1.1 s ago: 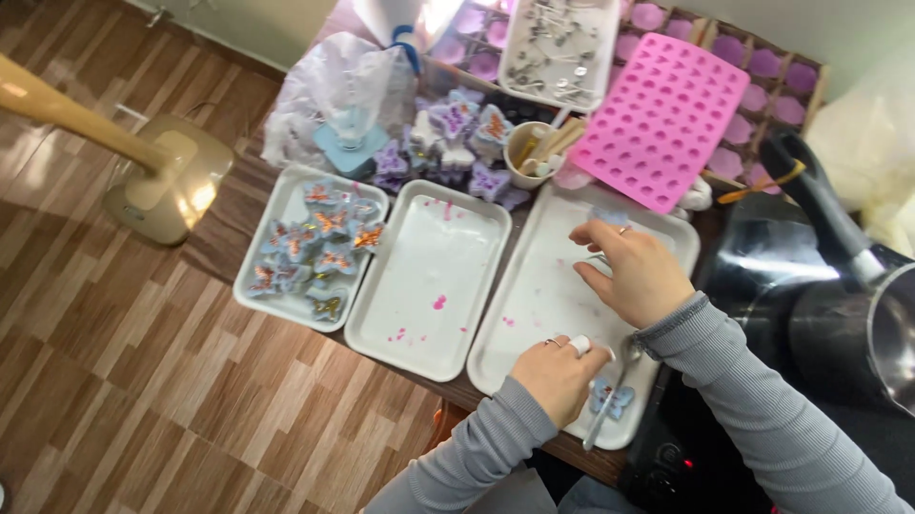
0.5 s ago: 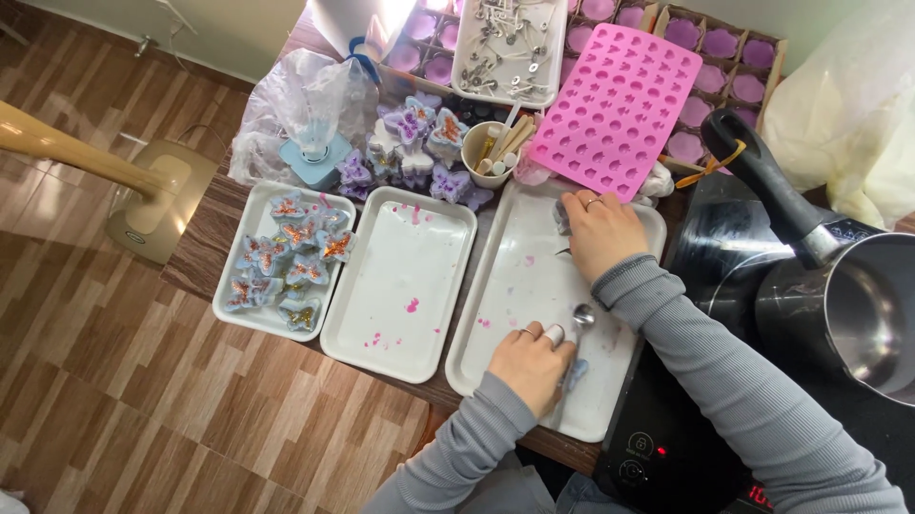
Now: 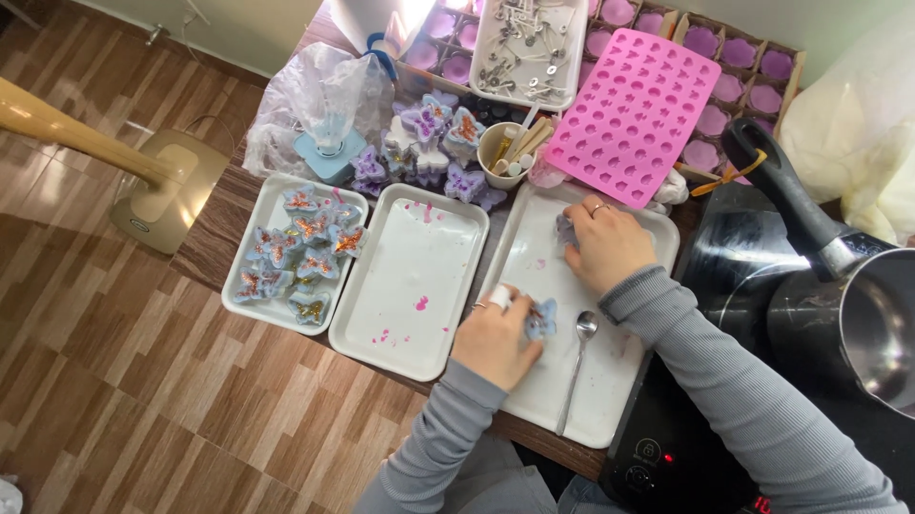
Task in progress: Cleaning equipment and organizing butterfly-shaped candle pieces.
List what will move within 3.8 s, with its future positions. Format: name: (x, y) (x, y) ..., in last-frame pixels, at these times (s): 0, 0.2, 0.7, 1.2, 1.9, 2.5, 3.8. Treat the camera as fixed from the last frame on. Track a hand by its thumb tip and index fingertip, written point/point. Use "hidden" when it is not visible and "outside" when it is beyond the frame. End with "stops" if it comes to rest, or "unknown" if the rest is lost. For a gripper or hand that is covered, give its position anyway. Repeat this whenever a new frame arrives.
blue butterfly candle with orange pattern: (540, 320) (501, 293) (399, 309) (295, 332) (305, 335) (315, 320) (315, 320)
lavender-blue butterfly candle: (568, 228) (543, 244) (441, 269) (335, 304) (337, 293) stops
metal spoon: (576, 368) (576, 368) (576, 368) (576, 368) (576, 368) (576, 368) (572, 310)
curved metal tweezers: hidden hidden (589, 299) (589, 299) (589, 299) hidden (604, 271)
left hand: (538, 348)/(532, 308) (508, 321)/(490, 279) (406, 334)/(379, 299) (302, 352)/(266, 327) (317, 349)/(271, 322) (422, 304)/(386, 268) (580, 302)/(560, 303)
right hand: (573, 247)/(573, 218) (543, 264)/(541, 227) (437, 295)/(423, 257) (321, 329)/(302, 297) (328, 338)/(316, 300) (530, 285)/(526, 252) (611, 287)/(617, 277)

